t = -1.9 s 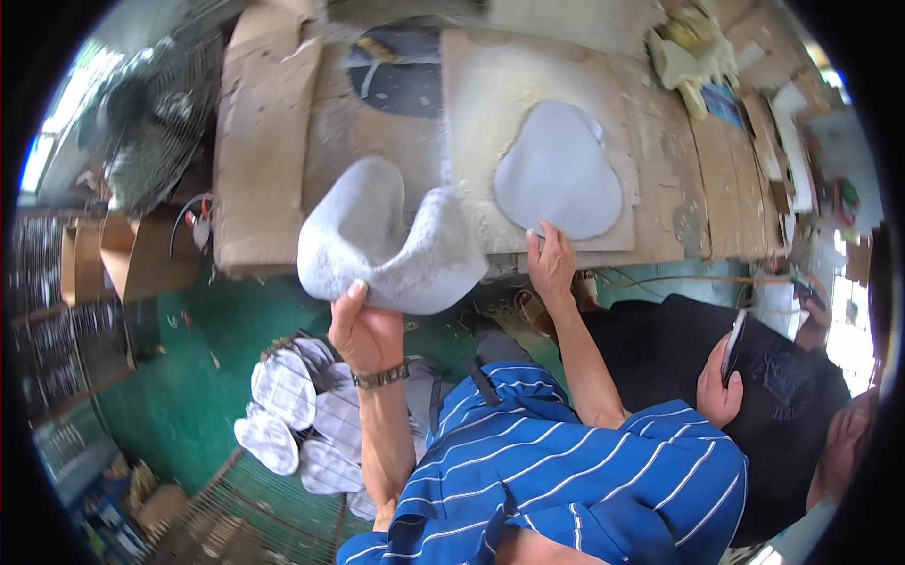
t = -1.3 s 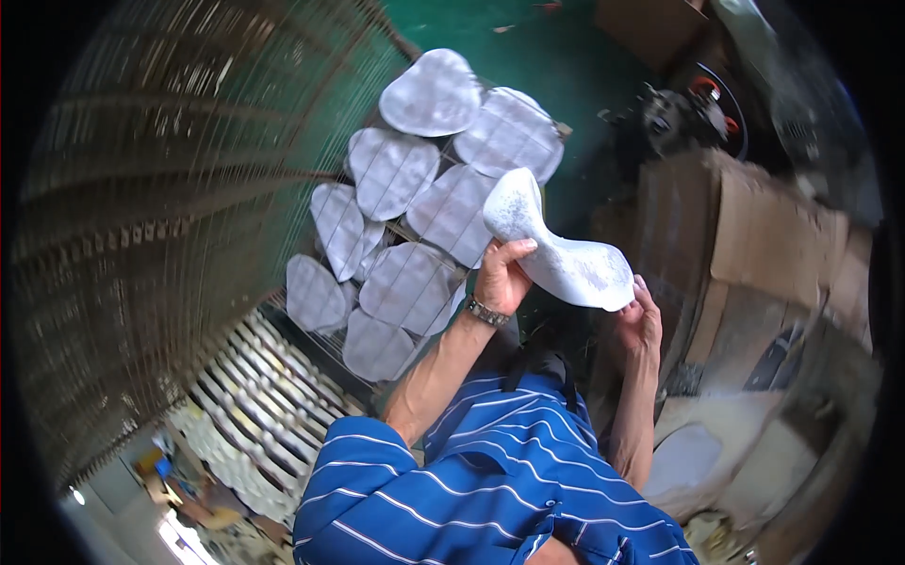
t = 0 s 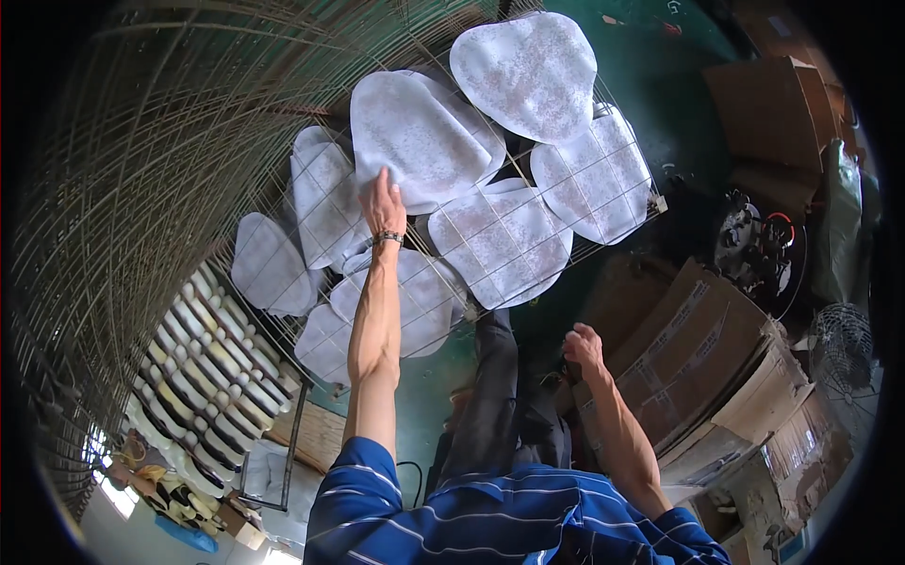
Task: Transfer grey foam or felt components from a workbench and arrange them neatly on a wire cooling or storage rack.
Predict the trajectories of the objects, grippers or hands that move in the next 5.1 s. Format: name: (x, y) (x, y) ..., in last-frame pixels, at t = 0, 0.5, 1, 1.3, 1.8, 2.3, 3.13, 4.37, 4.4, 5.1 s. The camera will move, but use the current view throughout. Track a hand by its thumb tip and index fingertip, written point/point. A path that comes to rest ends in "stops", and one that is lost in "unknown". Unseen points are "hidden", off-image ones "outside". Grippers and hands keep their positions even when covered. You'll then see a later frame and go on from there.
grey saddle-shaped felt piece: (611, 514) (611, 514) (611, 514) (611, 514) (611, 514) (606, 517) (663, 553) (307, 214) (307, 204) (317, 197)
left hand: (396, 189)/(385, 170) (396, 196)/(371, 188) (605, 398)/(616, 382) (627, 451)/(634, 437) (619, 496)/(632, 494) (619, 506)/(626, 510) (667, 555)/(678, 541) (274, 272)/(272, 248) (274, 269)/(273, 247) (306, 245)/(292, 239)
right hand: (571, 332)/(574, 324) (562, 382)/(561, 372) (603, 447)/(603, 432) (595, 471)/(596, 462) (572, 493)/(571, 486) (561, 504)/(561, 498) (606, 524)/(607, 520) (393, 175)/(403, 156) (380, 173)/(389, 158) (533, 332)/(540, 322)

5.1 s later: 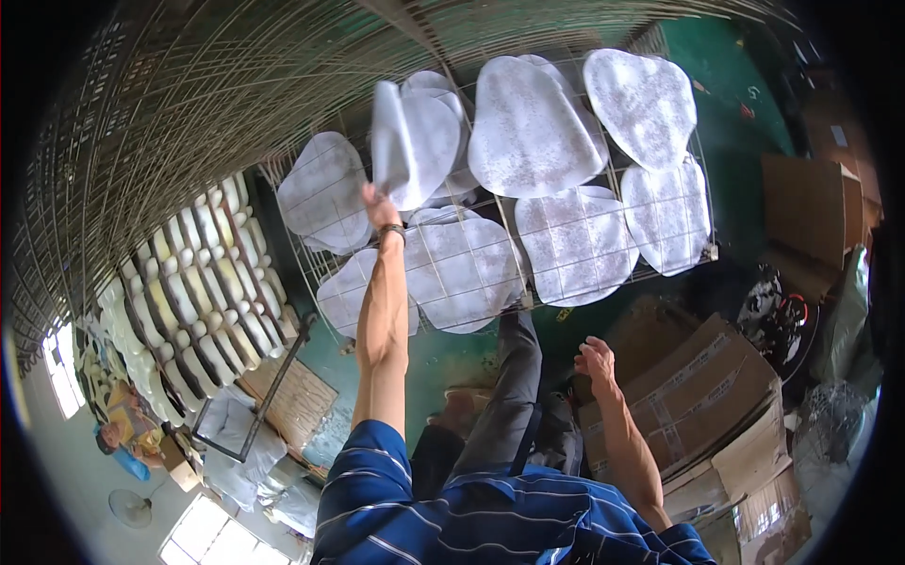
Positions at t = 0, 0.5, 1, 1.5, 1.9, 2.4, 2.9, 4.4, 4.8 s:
grey saddle-shaped felt piece: (410, 144) (425, 172) stops
grey saddle-shaped felt piece: (575, 548) (575, 548) (575, 548) (575, 548) (575, 548) (575, 548) (573, 552) (560, 404) (322, 267)
left hand: (378, 189)/(364, 178) (486, 249)/(473, 232) (624, 420)/(633, 404) (619, 491)/(627, 483) (598, 532)/(605, 538) (598, 532)/(605, 536) (593, 540)/(595, 545) (458, 377)/(493, 363) (288, 318)/(288, 300)
right hand: (582, 344)/(586, 337) (578, 435)/(580, 421) (598, 504)/(601, 491) (576, 511)/(576, 502) (556, 515)/(556, 508) (557, 520)/(557, 514) (560, 524)/(560, 518) (665, 395)/(661, 373) (339, 200)/(334, 191)

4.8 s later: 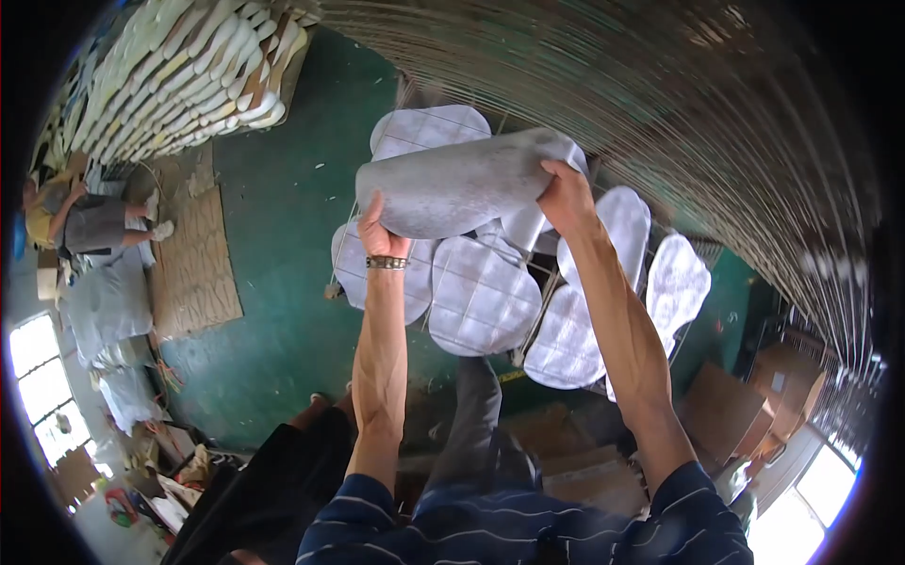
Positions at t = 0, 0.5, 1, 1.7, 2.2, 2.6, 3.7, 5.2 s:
grey saddle-shaped felt piece: (467, 184) (428, 163) stops
left hand: (376, 193)/(386, 178) (406, 198)/(403, 197) (492, 302)/(486, 293) (588, 497)/(577, 499) (587, 540)/(569, 533) (574, 535)/(556, 530) (558, 543)/(541, 537) (524, 564)/(509, 564)
right hand: (547, 159)/(536, 147) (519, 248)/(516, 249) (651, 456)/(624, 434) outside/(572, 564) (465, 545)/(459, 549) (504, 540)/(502, 540) (461, 539)/(453, 557) (437, 564)/outside

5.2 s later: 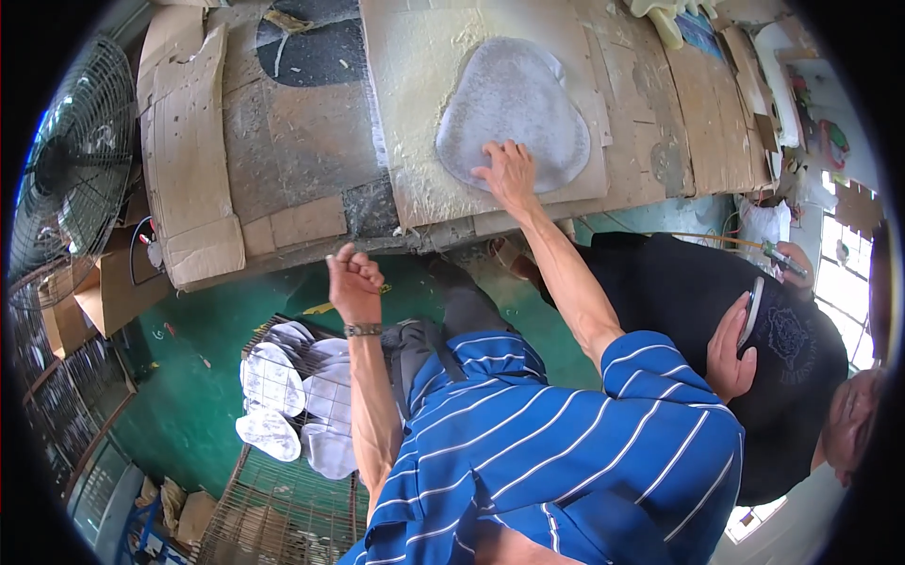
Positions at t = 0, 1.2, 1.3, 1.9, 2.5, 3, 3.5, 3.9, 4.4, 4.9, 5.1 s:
grey felt piece with brown underside: (512, 116) (517, 115) (522, 109) (410, 51) (213, 417) (369, 468) (433, 497) (467, 486) (484, 471) (473, 430) (474, 434)
left hand: (326, 258)/(351, 245) (463, 184)/(468, 166) (471, 180)/(481, 162) (477, 152)/(436, 107) (248, 447)/(243, 416) (373, 472)/(365, 465) (456, 517)/(455, 513) (487, 498)/(487, 494) (510, 459)/(510, 458) (498, 409)/(502, 407) (505, 415)/(502, 410)
right hand: (481, 169)/(489, 150) (475, 137)/(480, 139) (508, 111)/(512, 116) outside (244, 434)/(236, 422) (361, 468)/(337, 468) (398, 487)/(413, 471) (430, 484)/(435, 480) (457, 469)/(457, 464) (432, 421)/(426, 415) (423, 429)/(418, 420)

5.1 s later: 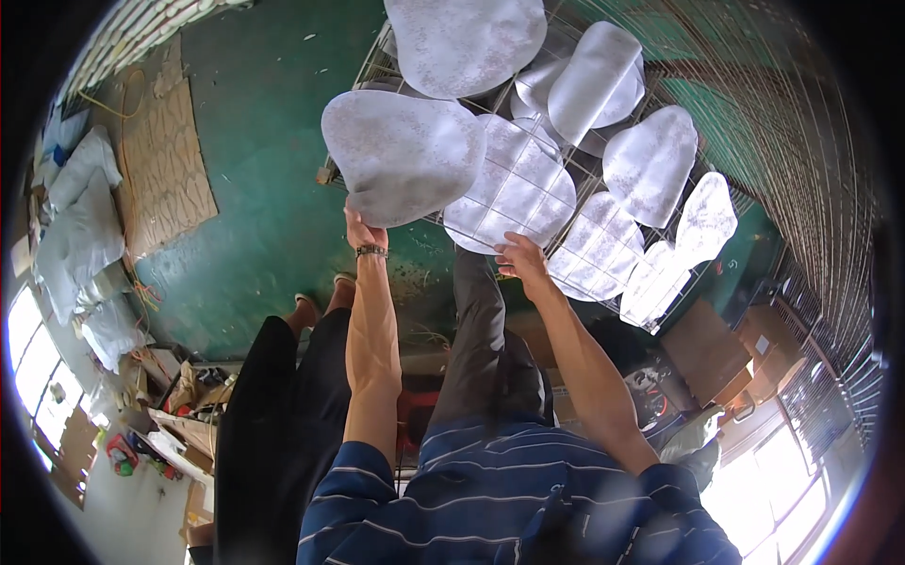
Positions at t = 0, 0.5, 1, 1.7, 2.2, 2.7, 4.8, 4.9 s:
left hand: (349, 203)/(353, 190) (343, 210)/(336, 228) (586, 270)/(619, 278) (635, 539)/(619, 530) (614, 554)/(594, 534) (498, 446)/(510, 434) (528, 447)/(526, 439) (532, 447)/(531, 435)
right hand: (503, 248)/(505, 237) (590, 265)/(557, 252) (663, 411)/(655, 372) (563, 529)/(585, 511) (524, 528)/(551, 512) (467, 481)/(474, 468) (424, 480)/(419, 478) (425, 481)/(419, 481)

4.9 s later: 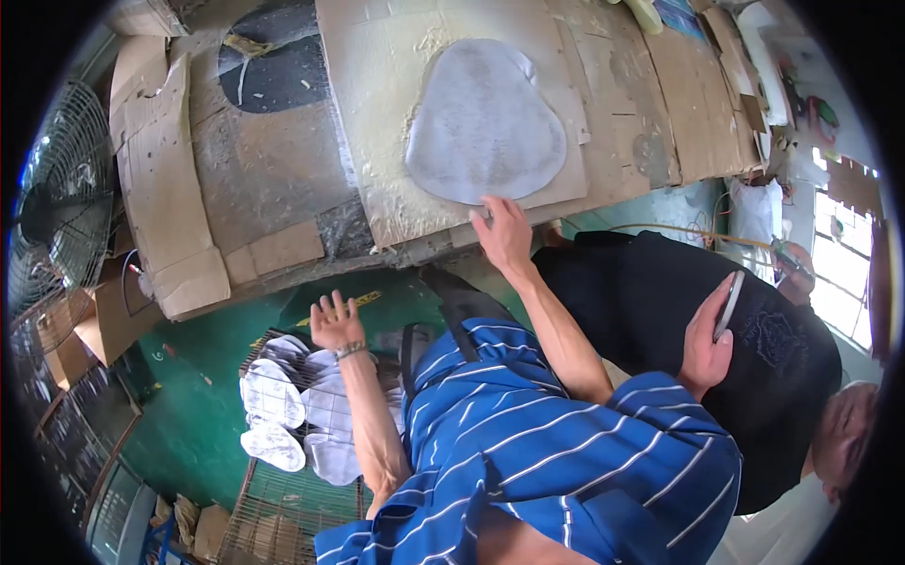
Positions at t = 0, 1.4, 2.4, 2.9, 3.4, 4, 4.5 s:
grey felt piece with brown underside: (485, 124) (499, 101) (281, 446) (306, 397) (309, 339) (314, 332) (303, 356)
grey saddle-shaped felt piece: hidden (435, 151) (472, 110) (468, 115) (473, 116) (481, 119) (480, 120)
left hand: (316, 303)/(319, 296) (490, 118)/(478, 114) (291, 457)/(279, 444) (285, 429)/(275, 408) (280, 397)/(273, 374) (286, 387)/(278, 360) (296, 400)/(293, 384)
right hand: (477, 216)/(486, 200) (474, 203)/(492, 165) (521, 105)/(530, 104) (534, 109)/(545, 103) (452, 105)/(453, 95) (506, 80)/(520, 55) (524, 75)/(533, 65)

